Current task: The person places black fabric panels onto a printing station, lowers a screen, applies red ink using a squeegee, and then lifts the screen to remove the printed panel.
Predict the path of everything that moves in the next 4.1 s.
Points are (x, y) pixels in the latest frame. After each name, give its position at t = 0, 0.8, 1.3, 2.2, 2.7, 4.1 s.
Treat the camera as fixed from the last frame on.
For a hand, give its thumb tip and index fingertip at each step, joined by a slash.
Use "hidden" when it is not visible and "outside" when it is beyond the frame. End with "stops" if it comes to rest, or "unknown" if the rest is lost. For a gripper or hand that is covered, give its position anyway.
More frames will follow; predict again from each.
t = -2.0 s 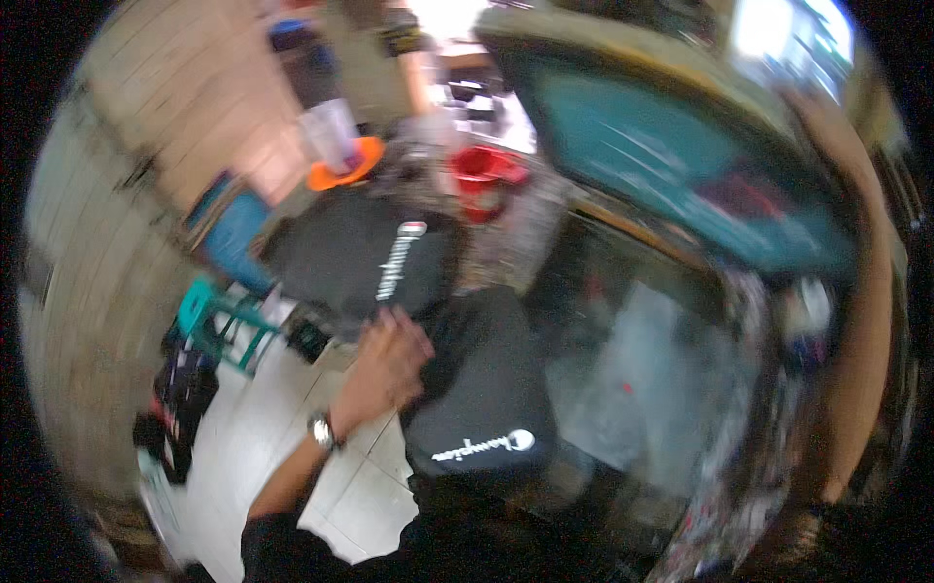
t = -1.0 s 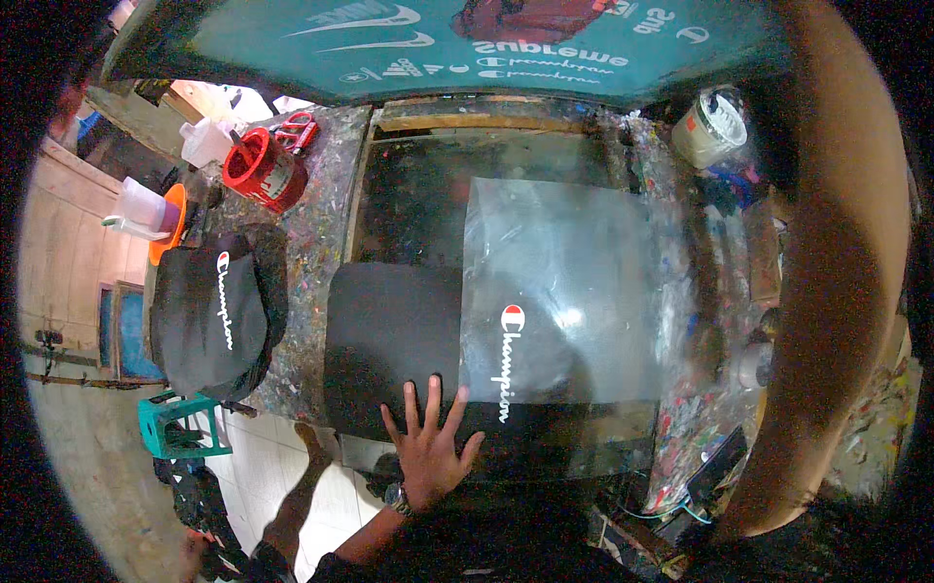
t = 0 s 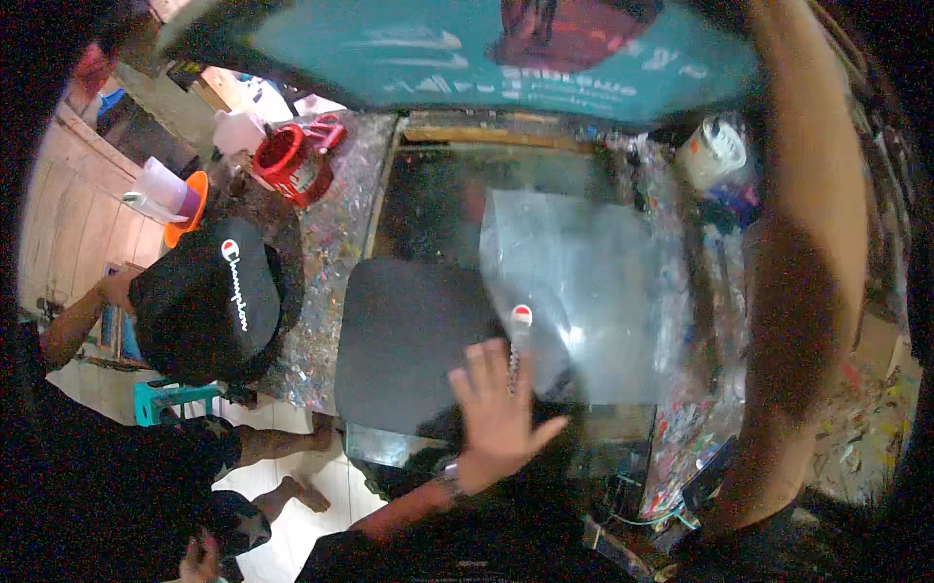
wooden screen printing frame with blue mesh: (482, 51) (466, 251) (461, 250) (466, 253) (462, 253) (497, 40)
small squeegee: hidden (503, 341) (515, 308) (506, 274) (501, 348) hidden
clear plastic alignment sheet: (572, 296) (705, 301) stops
black Champion fabric panel: (445, 350) (445, 350) (445, 350) (445, 350) (445, 350) (472, 326)
left hand: (561, 412)/(530, 357) (438, 393)/(419, 360) (439, 394)/(422, 364) (434, 396)/(417, 365) (431, 395)/(408, 360) (379, 397)/(358, 358)
right hand: outside (518, 346)/(511, 328) (518, 310)/(520, 288) (519, 279)/(518, 267) (502, 360)/(512, 331) outside

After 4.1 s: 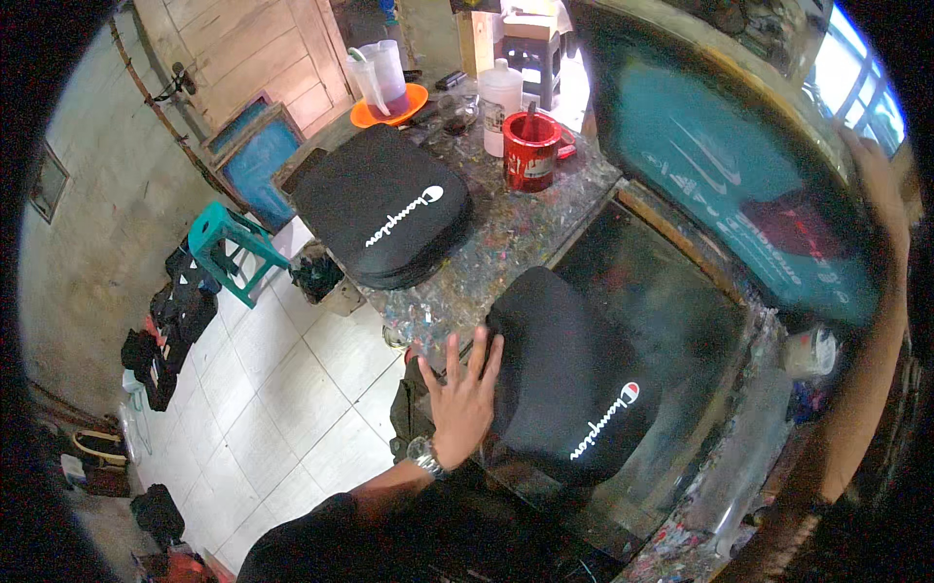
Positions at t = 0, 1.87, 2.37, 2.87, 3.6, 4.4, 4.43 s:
wooden screen printing frame with blue mesh: (722, 182) hidden hidden (713, 163) (622, 320) (619, 311) (618, 306)
clear plastic alignment sheet: (737, 459) (737, 459) (737, 459) (682, 384) (756, 450) stops
black Champion fabric panel: (566, 376) (330, 207) (330, 207) (330, 207) (330, 207) hidden hidden
black Champion fabric panel: (382, 204) (537, 377) (529, 407) (520, 436) stops
left hand: (475, 382)/(488, 341) (532, 471)/(539, 421) unknown

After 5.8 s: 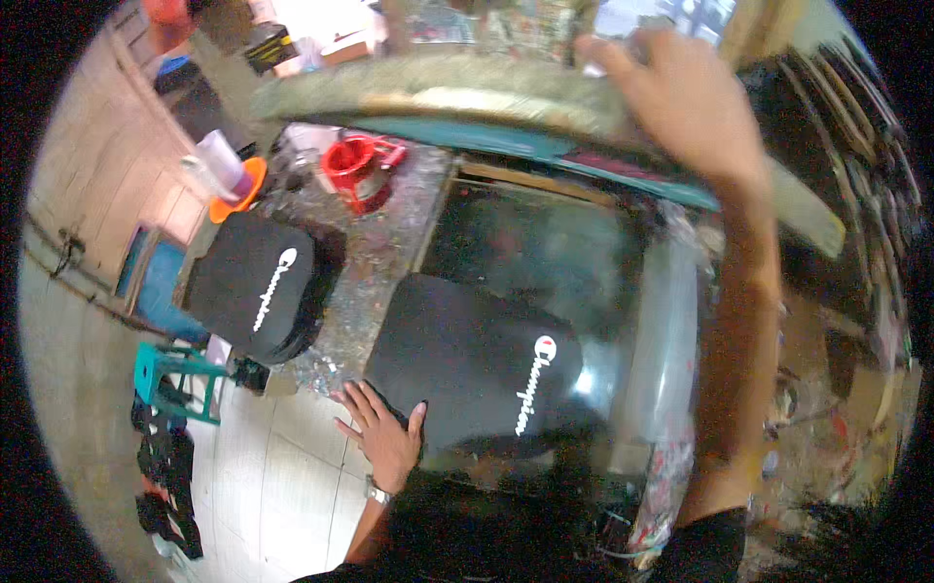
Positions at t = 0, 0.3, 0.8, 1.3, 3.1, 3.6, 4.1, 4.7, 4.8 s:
wooden screen printing frame with blue mesh: (533, 131) (610, 115) (608, 106) (634, 113) hidden hidden (600, 123) (580, 244) (569, 272)
small squeegee: hidden hidden hidden hidden hidden hidden hidden (609, 271) (586, 329)
black Champion fabric panel: (470, 367) (486, 347) (257, 243) (276, 234) stops
black Champion fabric panel: (254, 284) (254, 284) (254, 284) (307, 275) (519, 349) (517, 348) (514, 350) (511, 412) (511, 412)
left hand: (409, 398)/(360, 377) (432, 305)/(426, 280) (237, 282)/(219, 282) (347, 308)/(348, 287) (539, 450)/(523, 406) (543, 451)/(527, 405) (545, 453)/(530, 403) (483, 297)/(496, 227) (485, 370)/(489, 332)
right hand: (592, 49)/(642, 64) (712, 27)/(729, 36) (701, 15)/(717, 29) (724, 26)/(737, 29) unknown

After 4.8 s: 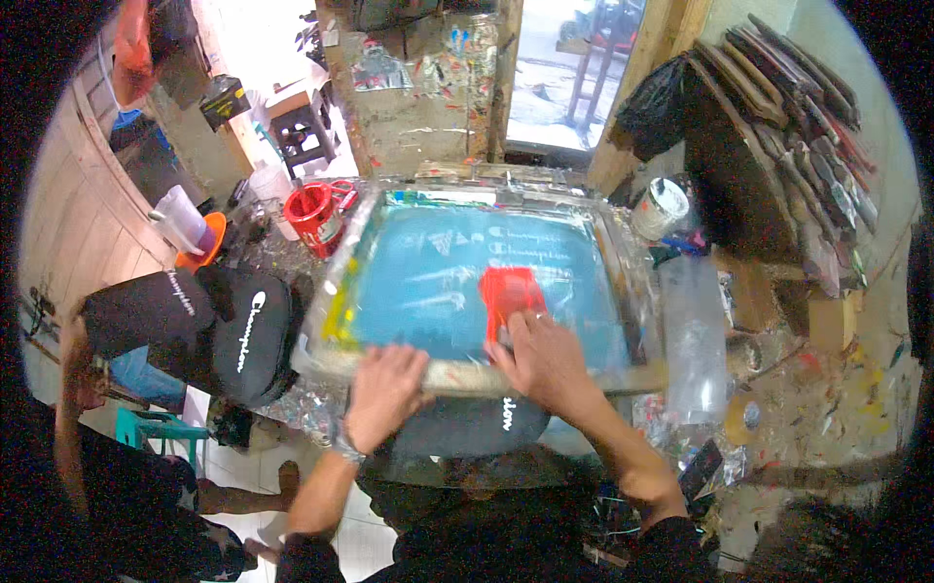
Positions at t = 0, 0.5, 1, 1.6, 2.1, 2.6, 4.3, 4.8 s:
wooden screen printing frame with blue mesh: (479, 287) (476, 298) (472, 302) (472, 292) (478, 173) (481, 138) hidden hidden
small squeegee: (506, 335) (504, 326) (505, 334) (502, 367) hidden hidden hidden hidden
black Champion fabric panel: (460, 426) (460, 426) (460, 426) (460, 426) (460, 426) (443, 383) (231, 331) (231, 331)
black Champion fabric panel: (251, 335) (251, 335) (251, 335) (251, 335) (251, 335) (251, 335) (433, 392) (437, 387)
left hand: (426, 395)/(419, 359) (444, 417)/(431, 390) (442, 422)/(433, 397) (441, 406)/(419, 378) (625, 426)/(612, 388) (385, 428)/(345, 411) (485, 458)/(461, 417) (490, 454)/(465, 416)
right hand: (495, 342)/(514, 328) (519, 335)/(517, 323) (528, 342)/(517, 329) (509, 373)/(516, 354) (525, 87)/(553, 91) (558, 21)/(557, 17) unknown

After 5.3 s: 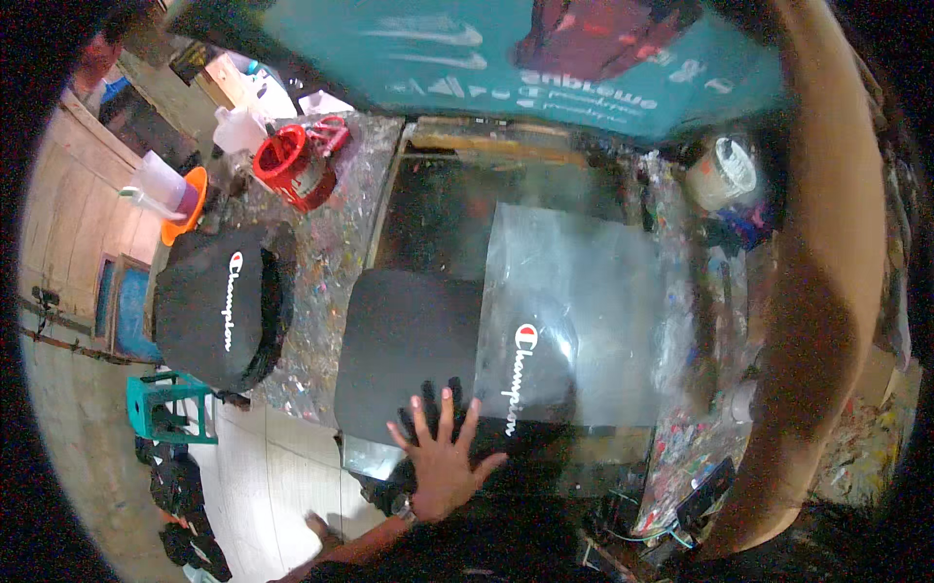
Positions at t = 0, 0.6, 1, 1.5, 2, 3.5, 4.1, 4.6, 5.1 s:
wooden screen printing frame with blue mesh: (504, 61) (484, 243) (495, 261) (492, 258) (485, 258) (523, 175) (552, 34) (596, 18) (572, 1)
small squeegee: hidden (532, 288) (540, 343) (536, 278) (533, 318) hidden hidden hidden hidden
black Champion fabric panel: (445, 361) (449, 437) (449, 437) (449, 437) (449, 437) (468, 367) (490, 337) (447, 267) (222, 320)
black Champion fabric panel: hidden hidden hidden hidden (215, 315) (215, 315) (215, 315) (215, 315) (431, 340)
left hand: (506, 450)/(477, 402) (412, 359)/(395, 298) (454, 404)/(437, 368) (449, 408)/(435, 374) (440, 407)/(428, 372) (399, 375)/(335, 337) (396, 321)/(386, 271) (277, 244)/(279, 203) (390, 413)/(377, 365)
right hand: outside (523, 303)/(558, 296) (555, 354)/(548, 339) (552, 291)/(550, 272) (560, 336)/(546, 308) (566, 78)/(661, 111) outside outside outside

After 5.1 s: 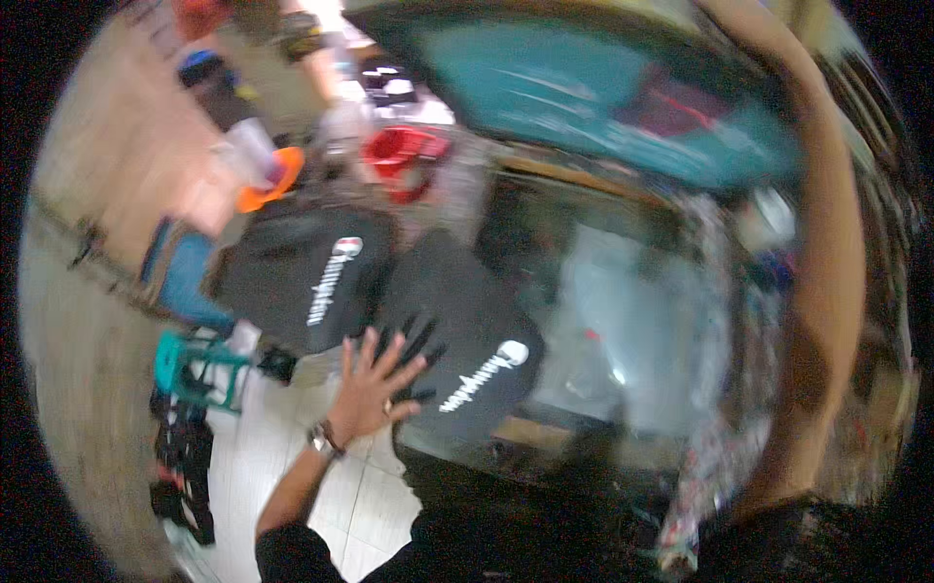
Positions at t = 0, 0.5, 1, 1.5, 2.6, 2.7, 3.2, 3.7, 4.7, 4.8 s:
wooden screen printing frame with blue mesh: (606, 95) (615, 115) hidden hidden (600, 238) (562, 289) (540, 297) stops
small squeegee: hidden hidden hidden hidden hidden (565, 350) (560, 324) (567, 290) (549, 385) (550, 384)
black Champion fabric panel: (455, 343) (519, 364) (516, 365) (520, 366) (499, 439) stops
left hand: (404, 394)/(407, 352) (533, 445)/(529, 403) (533, 456)/(521, 407) (533, 456)/(521, 407) (394, 273)/(394, 217) (446, 377)/(451, 336) (488, 419)/(479, 385) (486, 417)/(477, 387) (482, 414)/(478, 381) (482, 411)/(477, 379)
right hand: (685, 1)/(700, 18) outside unknown

